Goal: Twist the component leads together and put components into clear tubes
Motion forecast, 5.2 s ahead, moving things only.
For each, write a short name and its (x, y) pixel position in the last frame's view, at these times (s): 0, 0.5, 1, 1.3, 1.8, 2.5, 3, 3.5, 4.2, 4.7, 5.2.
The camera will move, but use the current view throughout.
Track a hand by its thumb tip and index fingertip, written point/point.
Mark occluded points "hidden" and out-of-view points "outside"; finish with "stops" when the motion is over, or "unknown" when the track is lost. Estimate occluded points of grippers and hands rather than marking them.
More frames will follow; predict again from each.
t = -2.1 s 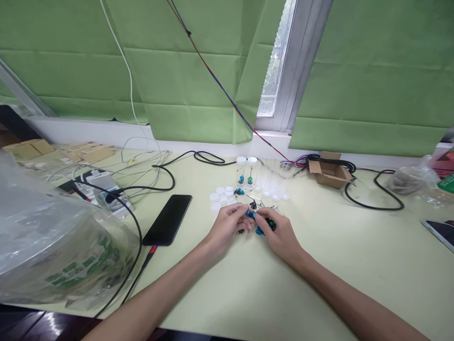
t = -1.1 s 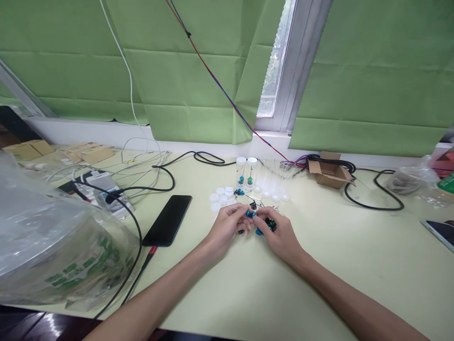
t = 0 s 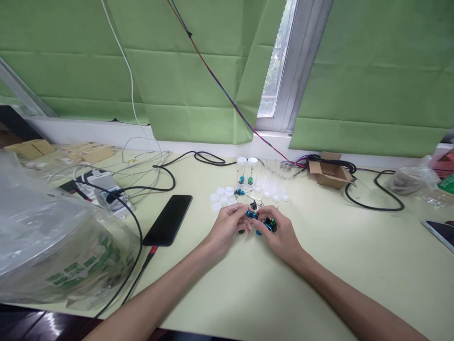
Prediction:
right hand: (256, 220)/(256, 215) (257, 218)/(256, 223) (256, 220)/(256, 216) (257, 218)/(256, 222) (256, 220)/(256, 216) (258, 216)/(256, 226) (256, 220)/(256, 218) (258, 216)/(256, 225) (257, 217)/(256, 223) (257, 219)/(257, 217) (258, 218)/(256, 224)

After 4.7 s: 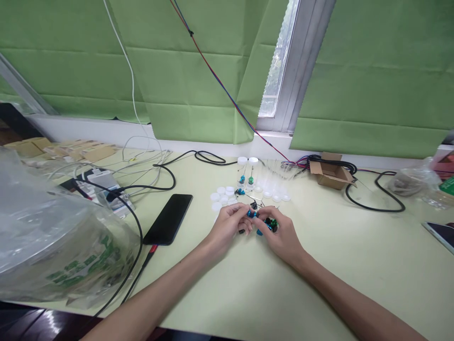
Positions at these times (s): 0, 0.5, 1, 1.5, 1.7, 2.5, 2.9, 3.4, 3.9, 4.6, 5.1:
blue components with twisted wire leads: (252, 214) (252, 215) (252, 215) (252, 215) (253, 215) (256, 216) (257, 215) (260, 237) (256, 237) (262, 229) (264, 227)
left hand: (252, 206)/(255, 214) (253, 207)/(255, 217) (252, 206)/(255, 215) (253, 207)/(255, 216) (254, 206)/(255, 218) (258, 212)/(257, 216) (257, 210)/(256, 215) (264, 242)/(268, 246) (256, 239)/(244, 242) (260, 219)/(262, 226) (248, 204)/(249, 202)
right hand: (257, 219)/(257, 217) (258, 218)/(256, 224) (257, 220)/(257, 216) (258, 219)/(256, 221) (258, 218)/(257, 222) (257, 219)/(257, 223) (257, 218)/(256, 223) (267, 213)/(261, 209) (258, 222)/(254, 219) (273, 211)/(270, 206) (269, 213)/(265, 209)

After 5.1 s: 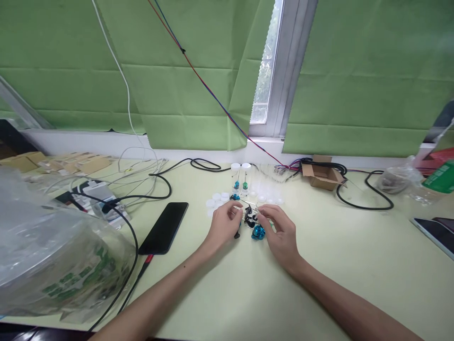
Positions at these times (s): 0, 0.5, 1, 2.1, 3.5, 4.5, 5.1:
blue components with twisted wire leads: (258, 231) (257, 233) (257, 233) (252, 237) (254, 236) (252, 223) (246, 222)
clear plastic tube: (254, 181) (253, 180) (251, 181) (229, 210) (230, 219) (238, 222) (240, 224)
left hand: (242, 209)/(244, 208) (255, 178)/(258, 170) (255, 179)/(256, 181) (234, 206)/(239, 197) (241, 218)/(239, 202) (246, 227)/(249, 215) (246, 227)/(249, 217)
right hand: (261, 217)/(258, 213) (260, 217)/(254, 217) (258, 219)/(253, 219) (253, 222)/(248, 222) (255, 219)/(252, 226) (272, 202)/(271, 214) (262, 209)/(261, 218)

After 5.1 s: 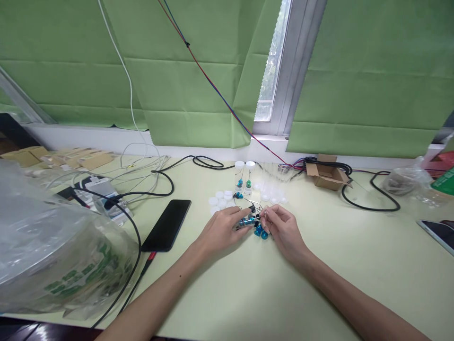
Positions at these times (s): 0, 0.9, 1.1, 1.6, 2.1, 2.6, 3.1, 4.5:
blue components with twisted wire leads: (250, 221) (243, 226) (243, 226) (242, 226) (240, 223) stops
right hand: (267, 208)/(266, 217) (259, 215)/(262, 222) (259, 217)/(261, 223) (260, 215)/(261, 221) (261, 213)/(262, 218) (262, 212)/(261, 219) (262, 211)/(262, 219) (265, 209)/(264, 217)

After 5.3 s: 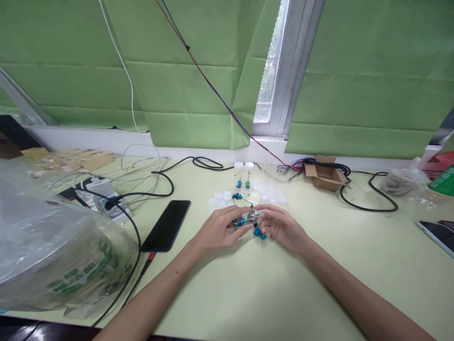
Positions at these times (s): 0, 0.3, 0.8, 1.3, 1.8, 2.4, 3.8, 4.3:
blue components with twisted wire leads: (240, 223) (239, 222) (238, 224) (237, 226) (237, 226) (236, 227) (221, 214) (219, 213)
clear plastic tube: (245, 220) (244, 220) (243, 222) (243, 223) (243, 224) (243, 224) (224, 205) (221, 203)
left hand: (250, 227)/(254, 212) (249, 228)/(253, 214) (250, 228)/(255, 216) (251, 230)/(256, 217) (251, 230)/(254, 215) (251, 231)/(255, 216) (236, 201)/(234, 198) (232, 199)/(231, 197)
right hand: (266, 211)/(257, 209) (265, 215)/(254, 214) (262, 218)/(255, 218) (260, 219)/(257, 220) (262, 218)/(258, 223) (260, 219)/(260, 227) (250, 207)/(247, 212) (243, 202)/(237, 205)

